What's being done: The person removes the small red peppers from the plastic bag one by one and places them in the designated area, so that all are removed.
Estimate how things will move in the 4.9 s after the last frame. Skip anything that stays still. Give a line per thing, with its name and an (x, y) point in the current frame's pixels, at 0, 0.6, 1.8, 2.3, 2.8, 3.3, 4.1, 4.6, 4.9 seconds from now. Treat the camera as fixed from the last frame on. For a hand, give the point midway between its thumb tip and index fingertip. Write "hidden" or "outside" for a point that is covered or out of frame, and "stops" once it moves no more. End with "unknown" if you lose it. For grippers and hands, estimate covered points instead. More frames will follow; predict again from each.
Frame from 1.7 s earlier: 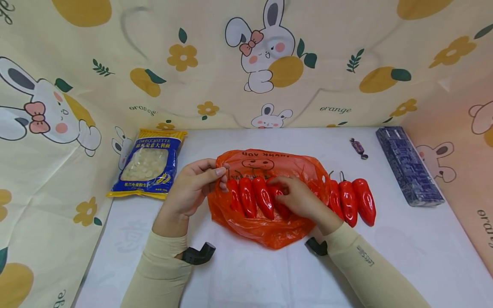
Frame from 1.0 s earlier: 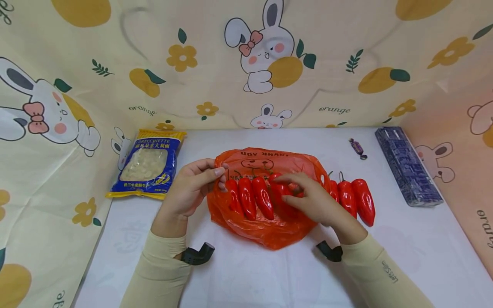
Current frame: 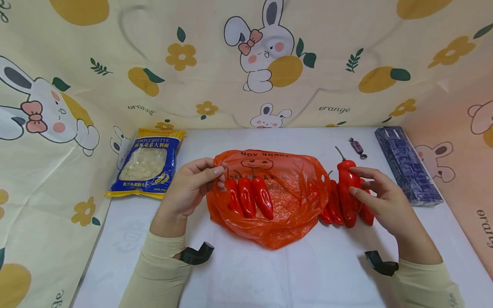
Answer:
small red pepper: (349, 184) (380, 189) (378, 200) stops
right hand: (356, 178) (385, 179) (388, 184) (380, 175) (327, 183) (287, 188) (263, 193) stops

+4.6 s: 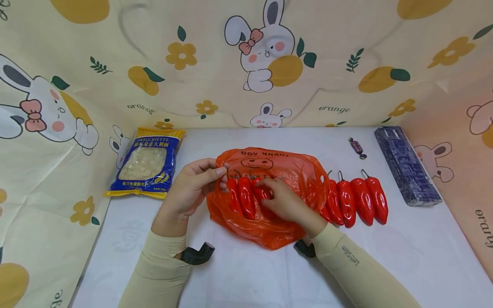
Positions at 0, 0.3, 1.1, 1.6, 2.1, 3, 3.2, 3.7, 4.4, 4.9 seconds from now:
small red pepper: (263, 196) (266, 195) (297, 191) (345, 188) (390, 189) (391, 193) (392, 194) (391, 195) stops
right hand: (262, 193) (265, 191) (301, 195) (352, 186) (395, 183) (393, 190) (394, 189) (390, 190) (394, 174) (327, 184)

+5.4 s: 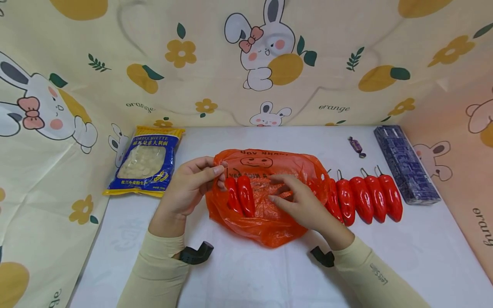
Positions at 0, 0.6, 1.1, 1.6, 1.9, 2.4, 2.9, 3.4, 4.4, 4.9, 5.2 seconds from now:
small red pepper: (246, 196) (246, 196) (244, 197) (244, 197) (247, 196) (256, 196) (282, 198) (324, 199) (407, 192) (410, 191) (407, 188)
right hand: (273, 188) (249, 187) (246, 188) (244, 189) (246, 190) (255, 189) (284, 194) (328, 192) (414, 189) (418, 190) (412, 191)

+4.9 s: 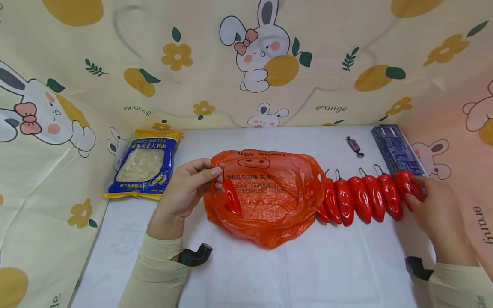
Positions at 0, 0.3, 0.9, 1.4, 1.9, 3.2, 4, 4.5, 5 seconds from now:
right hand: (416, 189) (411, 190) (418, 188) (409, 191) (409, 192) (321, 190) (253, 189) (233, 191) (232, 197)

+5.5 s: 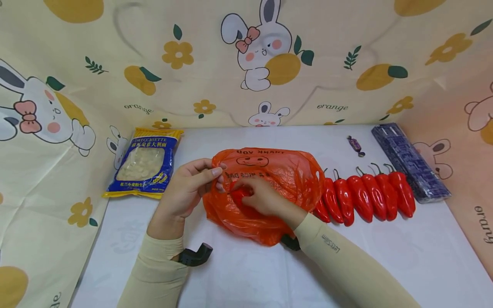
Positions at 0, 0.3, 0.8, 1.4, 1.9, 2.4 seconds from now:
small red pepper: (240, 198) (252, 200) (271, 199) (323, 197) (367, 190) hidden
right hand: (241, 195) (251, 197) (272, 199) (323, 192) (373, 186) unknown

